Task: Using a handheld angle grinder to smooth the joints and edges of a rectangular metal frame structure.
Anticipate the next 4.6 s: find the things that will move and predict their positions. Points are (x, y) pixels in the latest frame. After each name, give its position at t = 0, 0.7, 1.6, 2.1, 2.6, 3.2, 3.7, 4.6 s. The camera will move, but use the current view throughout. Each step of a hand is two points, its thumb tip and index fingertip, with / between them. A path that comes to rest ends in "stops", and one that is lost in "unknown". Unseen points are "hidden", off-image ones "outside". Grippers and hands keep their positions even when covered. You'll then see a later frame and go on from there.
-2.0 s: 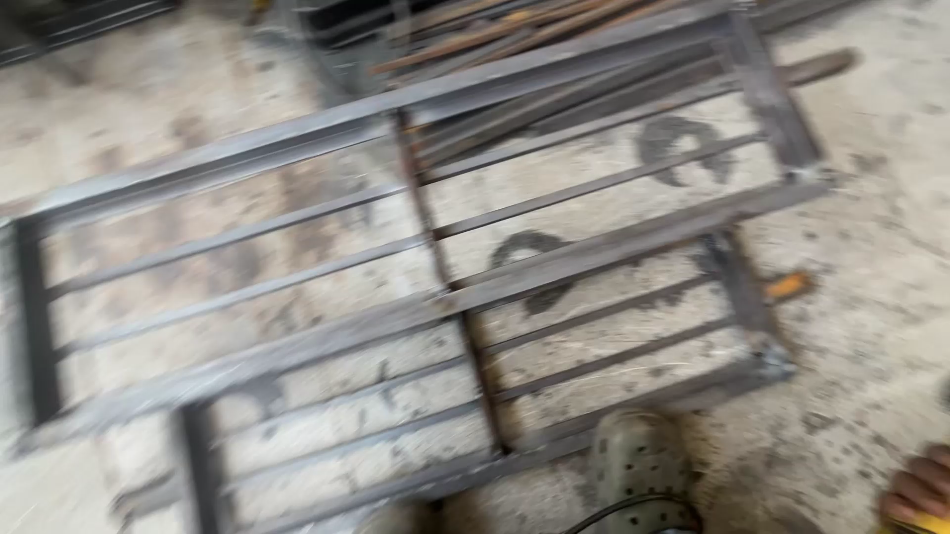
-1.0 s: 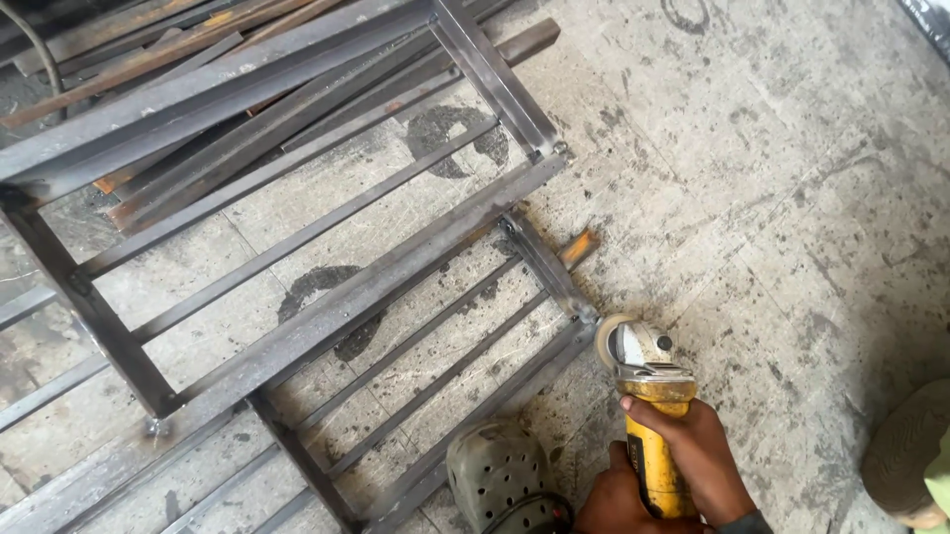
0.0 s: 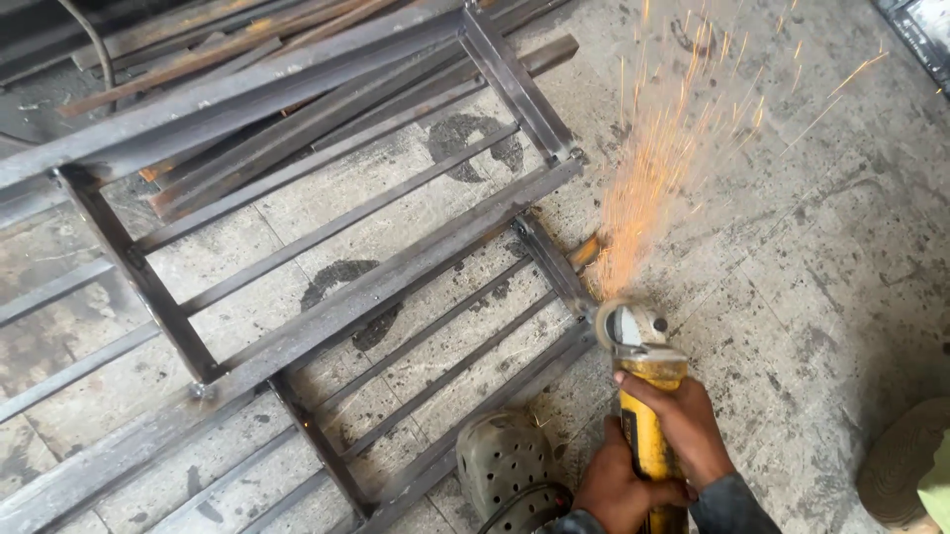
yellow angle grinder: (653, 408) (655, 409) (659, 400) (660, 404) (658, 402) (663, 407) (666, 412) (680, 420)
left hand: (683, 496)/(633, 426) (683, 498)/(634, 430) (698, 472)/(646, 423) (698, 473)/(646, 426) (697, 475)/(649, 426) (699, 478)/(650, 427) (703, 503)/(668, 447) (715, 505)/(659, 448)
right hand: (621, 380)/(622, 378) (626, 380)/(626, 379) (632, 370)/(635, 372) (632, 375)/(635, 374) (629, 378)/(632, 374) (631, 381)/(636, 376) (636, 388)/(638, 387) (652, 390)/(655, 396)

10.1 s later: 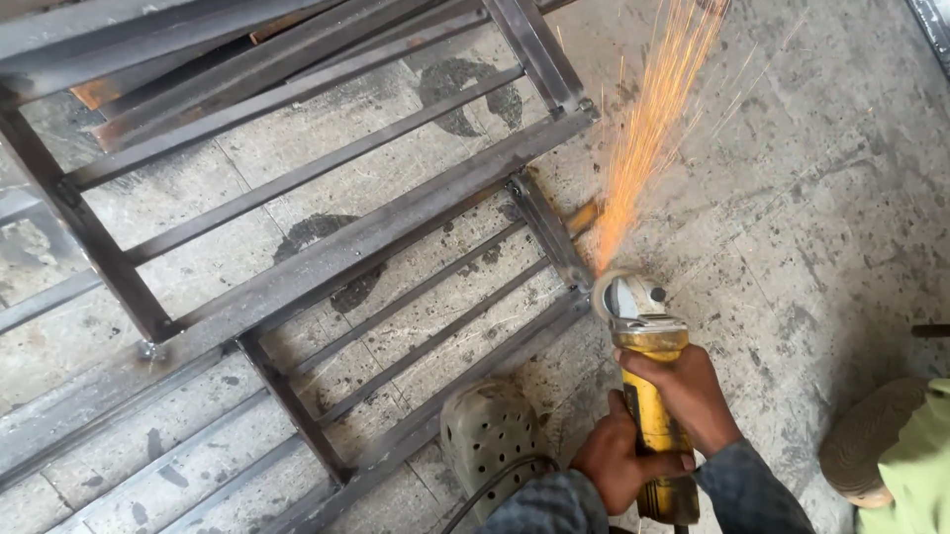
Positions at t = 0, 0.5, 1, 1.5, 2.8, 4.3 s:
left hand: (691, 465)/(638, 409) (691, 466)/(637, 409) (686, 458)/(635, 404) (690, 461)/(640, 409) (690, 465)/(638, 405) (680, 438)/(632, 388)
right hand: (624, 357)/(625, 350) (620, 355)/(622, 352) (621, 348)/(624, 348) (628, 350)/(631, 353) (626, 354)/(629, 350) (617, 339)/(620, 332)

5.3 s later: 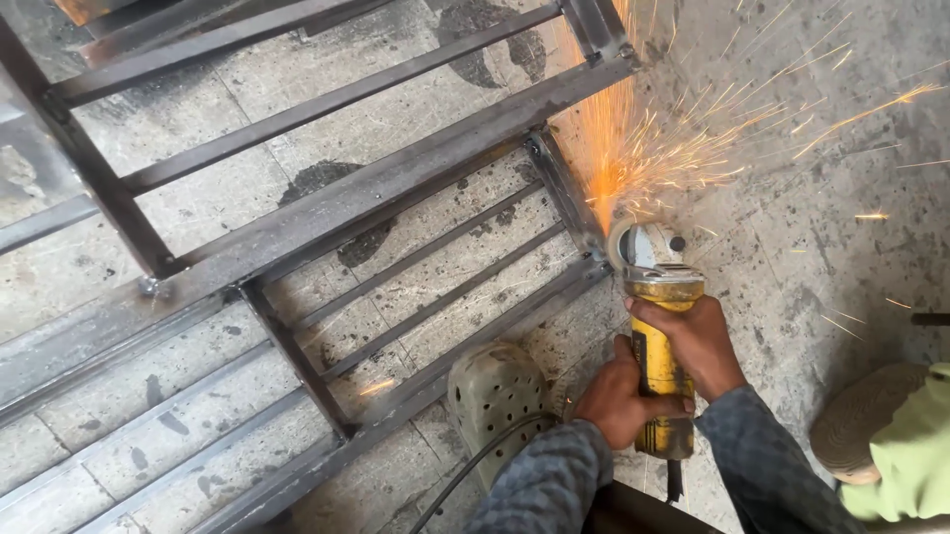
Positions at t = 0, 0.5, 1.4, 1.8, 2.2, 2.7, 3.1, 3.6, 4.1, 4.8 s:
yellow angle grinder: (661, 334) (666, 333) (663, 338) (662, 356) (663, 352) (735, 331) (728, 319) (634, 277) (571, 221) (569, 216)
left hand: (690, 408)/(644, 359) (693, 407)/(646, 358) (690, 411)/(638, 359) (689, 437)/(643, 379) (697, 427)/(650, 373) (679, 450)/(707, 390) (681, 447)/(710, 378) (686, 381)/(637, 316) (609, 302)/(526, 222) (601, 285)/(534, 208)
right hand: (633, 308)/(635, 300) (637, 308)/(640, 302) (633, 307)/(636, 306) (634, 325)/(633, 324) (634, 318)/(635, 324) (713, 264)/(674, 308) (697, 250)/(663, 299) (615, 248)/(616, 257) (537, 185)/(542, 190) (536, 167)/(539, 170)

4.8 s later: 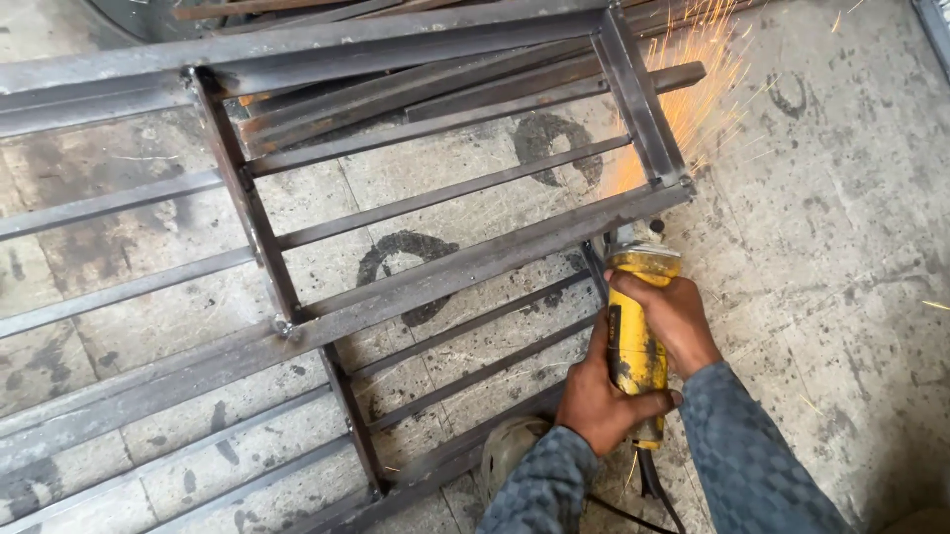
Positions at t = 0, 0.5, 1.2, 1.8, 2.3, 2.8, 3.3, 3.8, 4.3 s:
left hand: (670, 398)/(605, 309) (672, 396)/(606, 309) (669, 388)/(612, 308) (673, 386)/(602, 304) (673, 387)/(618, 303) (673, 387)/(615, 304) (676, 380)/(614, 298) (670, 383)/(613, 302) (665, 378)/(612, 298)

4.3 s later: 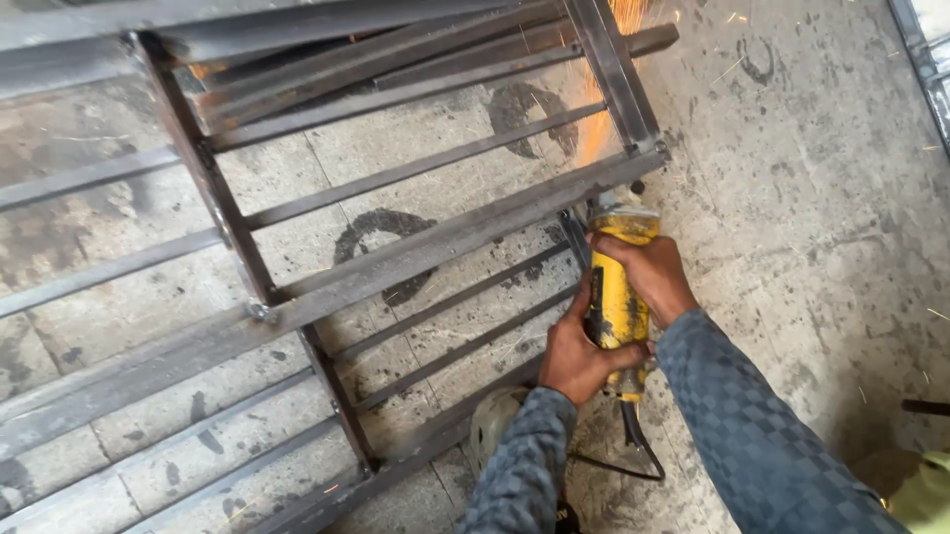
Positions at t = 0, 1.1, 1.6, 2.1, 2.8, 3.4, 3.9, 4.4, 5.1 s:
yellow angle grinder: (622, 282) (618, 280) (617, 278) (620, 274) (621, 279) (619, 274) (619, 275) (638, 296) (692, 254)
left hand: (645, 350)/(590, 274) (648, 346)/(598, 269) (649, 347)/(599, 273) (647, 341)/(601, 268) (649, 345)/(597, 270) (646, 339)/(595, 267) (648, 336)/(596, 266) (671, 377)/(616, 288) (777, 318)/(663, 265)
right hand: (594, 239)/(599, 247) (592, 237)/(598, 240) (594, 239)/(598, 243) (592, 232)/(596, 237) (595, 235)/(597, 239) (592, 232)/(596, 238) (592, 229)/(596, 236) (625, 249)/(618, 259) (693, 172)/(647, 223)

